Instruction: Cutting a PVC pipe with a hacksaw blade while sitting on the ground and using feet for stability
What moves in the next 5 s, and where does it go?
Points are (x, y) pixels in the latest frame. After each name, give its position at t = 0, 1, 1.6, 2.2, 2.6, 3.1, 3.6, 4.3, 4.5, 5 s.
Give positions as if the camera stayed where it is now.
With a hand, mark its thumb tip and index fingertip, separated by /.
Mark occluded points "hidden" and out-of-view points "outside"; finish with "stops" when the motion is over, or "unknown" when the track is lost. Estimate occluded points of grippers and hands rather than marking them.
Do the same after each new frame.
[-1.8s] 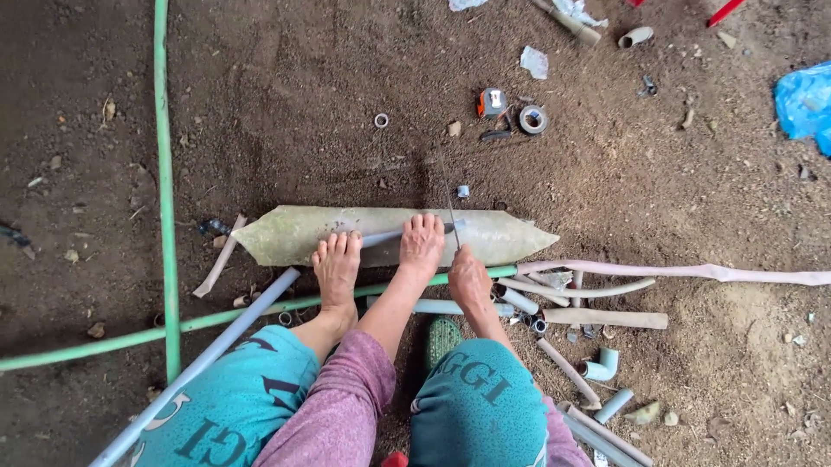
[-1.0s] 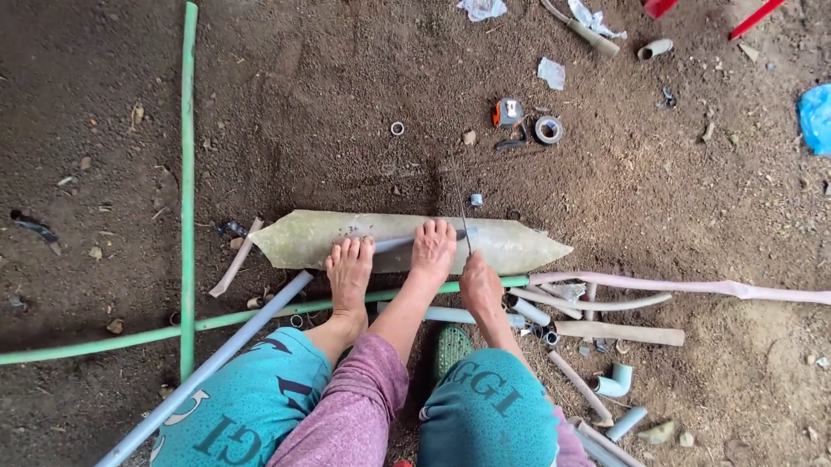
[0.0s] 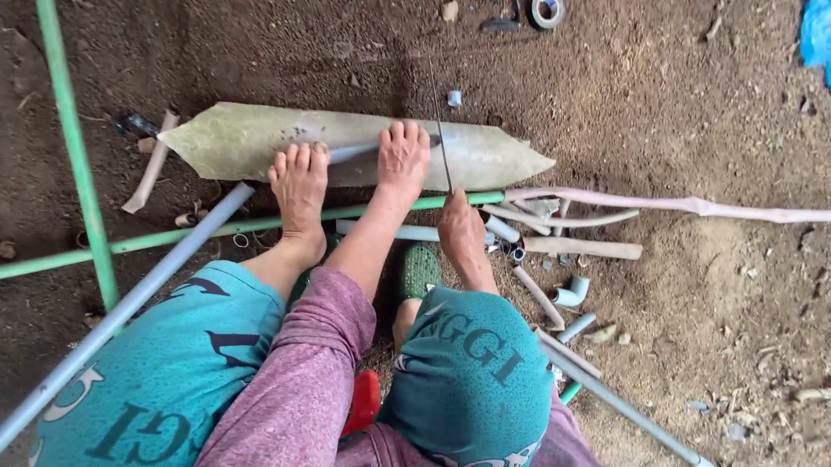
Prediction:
thin hacksaw blade: (439, 130) (434, 132) (433, 130) (428, 113) (435, 121) (431, 139) (432, 143) (429, 131) (425, 146) (409, 114)
left hand: (415, 143)/(418, 129) (408, 144)/(409, 128) (406, 144)/(408, 126) (404, 146)/(406, 128) (403, 137)/(405, 117) (403, 140)/(405, 122) (410, 145)/(411, 133) (407, 149)/(409, 135) (398, 149)/(401, 132) (393, 146)/(396, 129)
right hand: (455, 205)/(448, 209) (454, 208)/(450, 212) (452, 205)/(447, 216) (444, 187)/(438, 191) (451, 204)/(447, 203) (447, 215)/(443, 220) (442, 218)/(439, 227) (442, 206)/(437, 209) (444, 221)/(437, 225) (428, 195)/(426, 200)

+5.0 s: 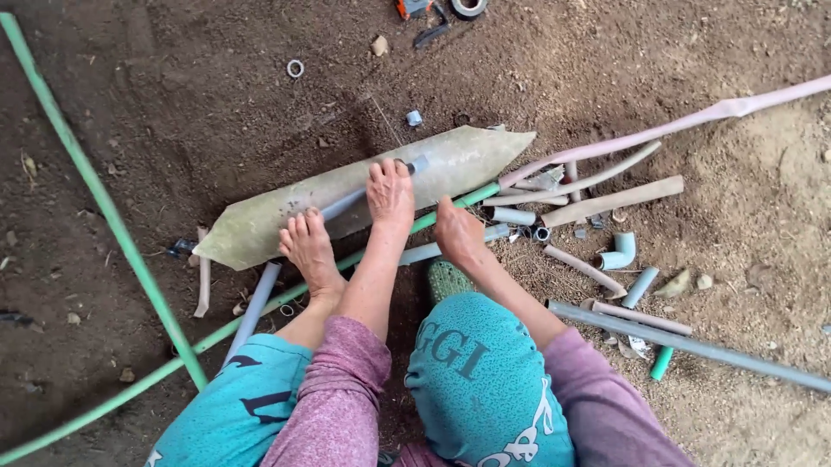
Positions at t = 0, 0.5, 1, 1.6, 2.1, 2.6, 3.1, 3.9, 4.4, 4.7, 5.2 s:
thin hacksaw blade: (401, 147) (400, 136) (395, 127) (389, 127) (396, 132) (400, 139) (404, 146) (409, 153) (409, 146) (429, 182) (431, 185)
right hand: (443, 213)/(443, 217) (442, 210)/(438, 213) (432, 195)/(429, 201) (431, 191)/(428, 199) (434, 191)/(427, 195) (438, 199)/(436, 204) (442, 197)/(437, 204) (444, 213)/(443, 213) (441, 205)/(444, 212) (472, 252)/(468, 255) (469, 250)/(468, 256)

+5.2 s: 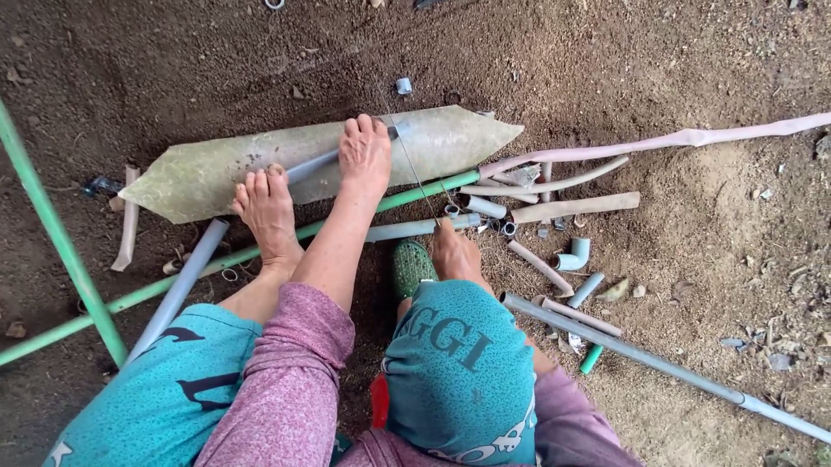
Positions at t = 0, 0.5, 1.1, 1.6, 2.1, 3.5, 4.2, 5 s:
thin hacksaw blade: (409, 161) (409, 158) (406, 140) (408, 144) (408, 144) (416, 173) (403, 133) (409, 151)
right hand: (442, 234)/(439, 239) (444, 230)/(441, 237) (439, 207)/(434, 212) (436, 206)/(434, 213) (440, 204)/(433, 209) (443, 228)/(439, 234) (424, 187)/(423, 197) (441, 219)/(437, 221)

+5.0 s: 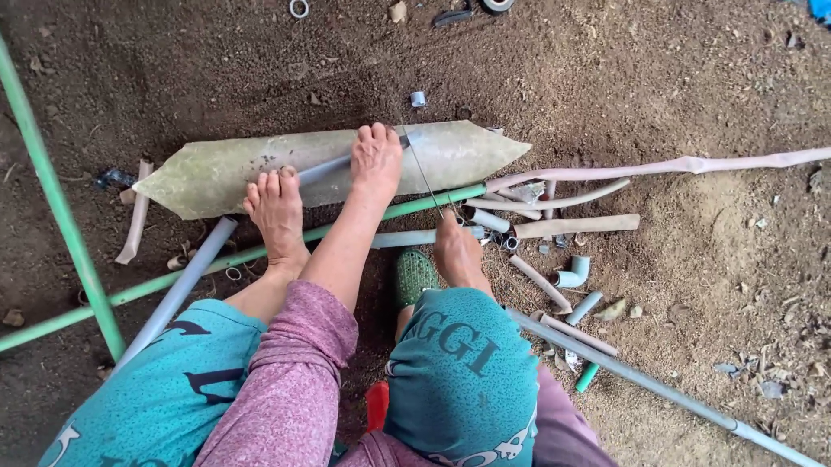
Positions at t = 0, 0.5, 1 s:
right hand: (444, 225)/(440, 227) (440, 217)/(433, 221) (437, 210)/(432, 212)

